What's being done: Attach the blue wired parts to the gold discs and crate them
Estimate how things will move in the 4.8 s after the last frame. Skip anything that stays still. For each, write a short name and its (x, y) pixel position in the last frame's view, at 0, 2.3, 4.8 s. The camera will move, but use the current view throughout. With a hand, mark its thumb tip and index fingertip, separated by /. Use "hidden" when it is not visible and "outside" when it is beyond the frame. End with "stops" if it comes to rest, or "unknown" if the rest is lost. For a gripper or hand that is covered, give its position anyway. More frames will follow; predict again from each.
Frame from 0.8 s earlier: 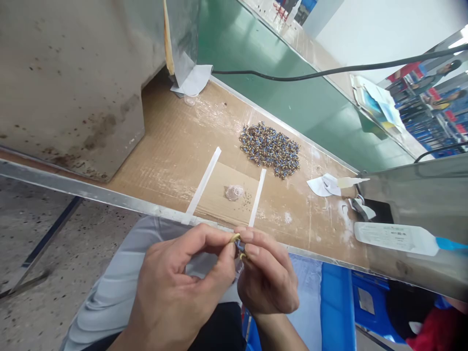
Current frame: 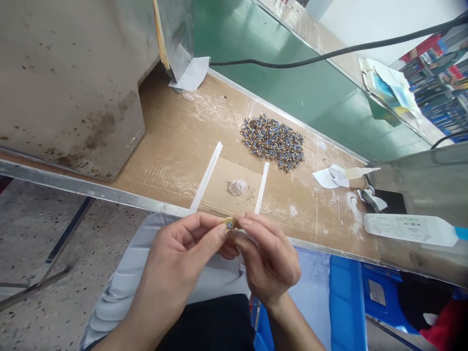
gold disc with blue part attached: (230, 225) (296, 249) hidden
left hand: (234, 227)/(235, 232) (274, 273)/(255, 262) outside
right hand: (245, 235)/(243, 223) (300, 236)/(298, 239) unknown

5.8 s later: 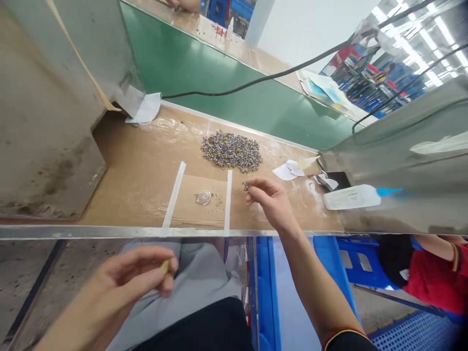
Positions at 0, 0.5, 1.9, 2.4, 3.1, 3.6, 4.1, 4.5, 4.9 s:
gold disc: (166, 265) (202, 245) (187, 238) (193, 238) (190, 233) (177, 221) stops
blue and gold wired part: (246, 185) (204, 239) (204, 236) (196, 245) (220, 227) (211, 195) (206, 195) stops
left hand: (165, 260)/(166, 260) (205, 242)/(206, 246) (192, 236)/(192, 232) (196, 236)/(197, 232) (191, 233)/(190, 228) (179, 219)/(177, 214) stops
right hand: (247, 186)/(243, 184) (220, 236)/(204, 244) (202, 241)/(205, 236) (199, 247)/(192, 243) (218, 228)/(216, 225) (214, 196)/(214, 194) (212, 196)/(209, 195) stops

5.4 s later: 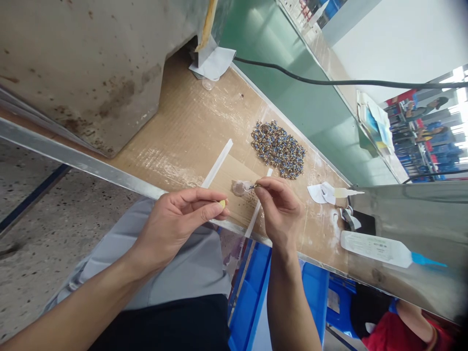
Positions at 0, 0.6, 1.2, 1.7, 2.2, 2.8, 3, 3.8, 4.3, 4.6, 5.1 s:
gold disc: (222, 204) (223, 204) (223, 203) (228, 211) (240, 221) (241, 223) (243, 225) (243, 225) (244, 224) (244, 219) (248, 220)
blue and gold wired part: (253, 186) (257, 189) (259, 189) (268, 206) (255, 225) (252, 224) (252, 225) (251, 226) (252, 225) (251, 222) (251, 229)
left hand: (226, 205)/(223, 198) (226, 204)/(223, 198) (226, 204)/(223, 198) (229, 210)/(228, 204) (245, 221)/(241, 213) (247, 221)/(242, 212) (248, 224)/(243, 215) (251, 221)/(246, 216) (255, 224)/(247, 217) (253, 218)/(247, 212) (255, 225)/(258, 221)
right hand: (259, 188)/(258, 186) (262, 191)/(262, 188) (263, 192)/(263, 189) (271, 208)/(273, 205) (258, 224)/(260, 222) (255, 223)/(259, 222) (252, 225)/(259, 223) (254, 224)/(259, 225) (254, 224)/(259, 225) (256, 221)/(258, 222) (255, 231)/(262, 231)

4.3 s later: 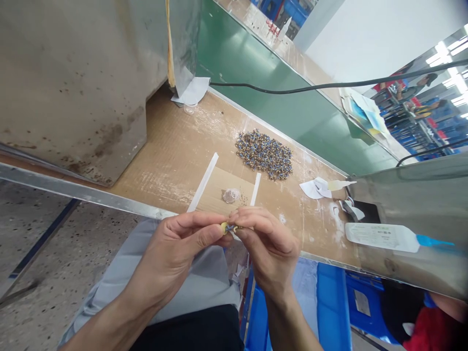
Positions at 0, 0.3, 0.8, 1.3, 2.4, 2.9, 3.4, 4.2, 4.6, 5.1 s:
gold disc: (224, 228) (225, 223) (230, 224) (231, 224) (236, 223) (234, 223) (228, 221) (252, 231) (271, 238) (284, 242)
blue and gold wired part: (232, 228) (231, 225) (233, 231) (234, 234) (238, 233) (237, 233) (220, 222) (245, 228) (272, 249) (285, 252)
left hand: (231, 226)/(228, 221) (232, 221)/(229, 217) (236, 227)/(238, 223) (233, 228)/(232, 216) (239, 227)/(236, 216) (231, 229)/(233, 211) (232, 223)/(223, 214) (255, 234)/(242, 227) (270, 238)/(255, 229) (278, 249)/(276, 231)
right hand: (236, 227)/(235, 227) (238, 224)/(235, 224) (241, 234)/(239, 232) (239, 238)/(243, 239) (240, 239)/(244, 240) (243, 237)/(244, 235) (233, 222)/(229, 212) (255, 230)/(252, 225) (275, 244)/(278, 242) (287, 245)/(287, 242)

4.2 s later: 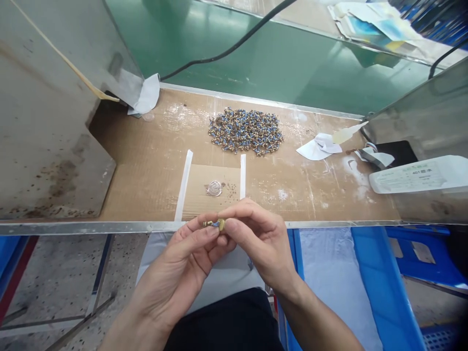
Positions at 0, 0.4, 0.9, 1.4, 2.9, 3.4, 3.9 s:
gold disc: (222, 225) (248, 226) (267, 225) (267, 227) (322, 253) hidden hidden
blue and gold wired part: (212, 224) (249, 238) (270, 236) (267, 219) hidden hidden hidden
left hand: (225, 227)/(216, 222) (248, 226)/(230, 221) (264, 234)/(255, 216) (266, 233)/(251, 221) (300, 254)/(284, 234) (282, 266)/(266, 244) (271, 260)/(258, 243)
right hand: (222, 223)/(215, 220) (252, 232)/(251, 229) (269, 229)/(268, 226) (279, 223)/(271, 239) (333, 254)/(317, 257) (322, 216)/(321, 218) (316, 219)/(317, 219)

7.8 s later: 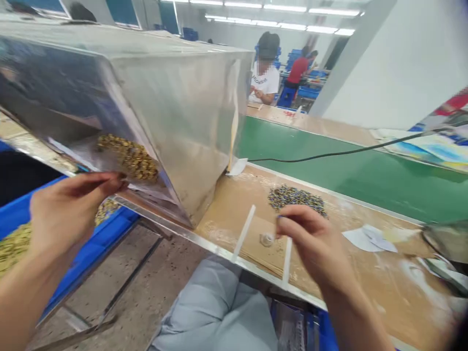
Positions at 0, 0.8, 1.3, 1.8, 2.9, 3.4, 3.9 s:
gold disc: (123, 178) (76, 284) hidden hidden (277, 258) (274, 264) (275, 262)
blue and gold wired part: (279, 217) (68, 243) (106, 287) (163, 265) (288, 260) (280, 264) (281, 268)
left hand: (134, 180)/(130, 177) (48, 299)/(103, 268) (94, 297)/(137, 283) (170, 273)/(181, 263) (284, 260)/(282, 255) (280, 266)/(276, 265) (276, 260)/(276, 260)
right hand: (284, 221)/(285, 218) (47, 242)/(95, 234) (68, 287)/(125, 273) (148, 257)/(172, 258) (290, 264)/(288, 260) (282, 265)/(280, 261) (283, 268)/(281, 266)

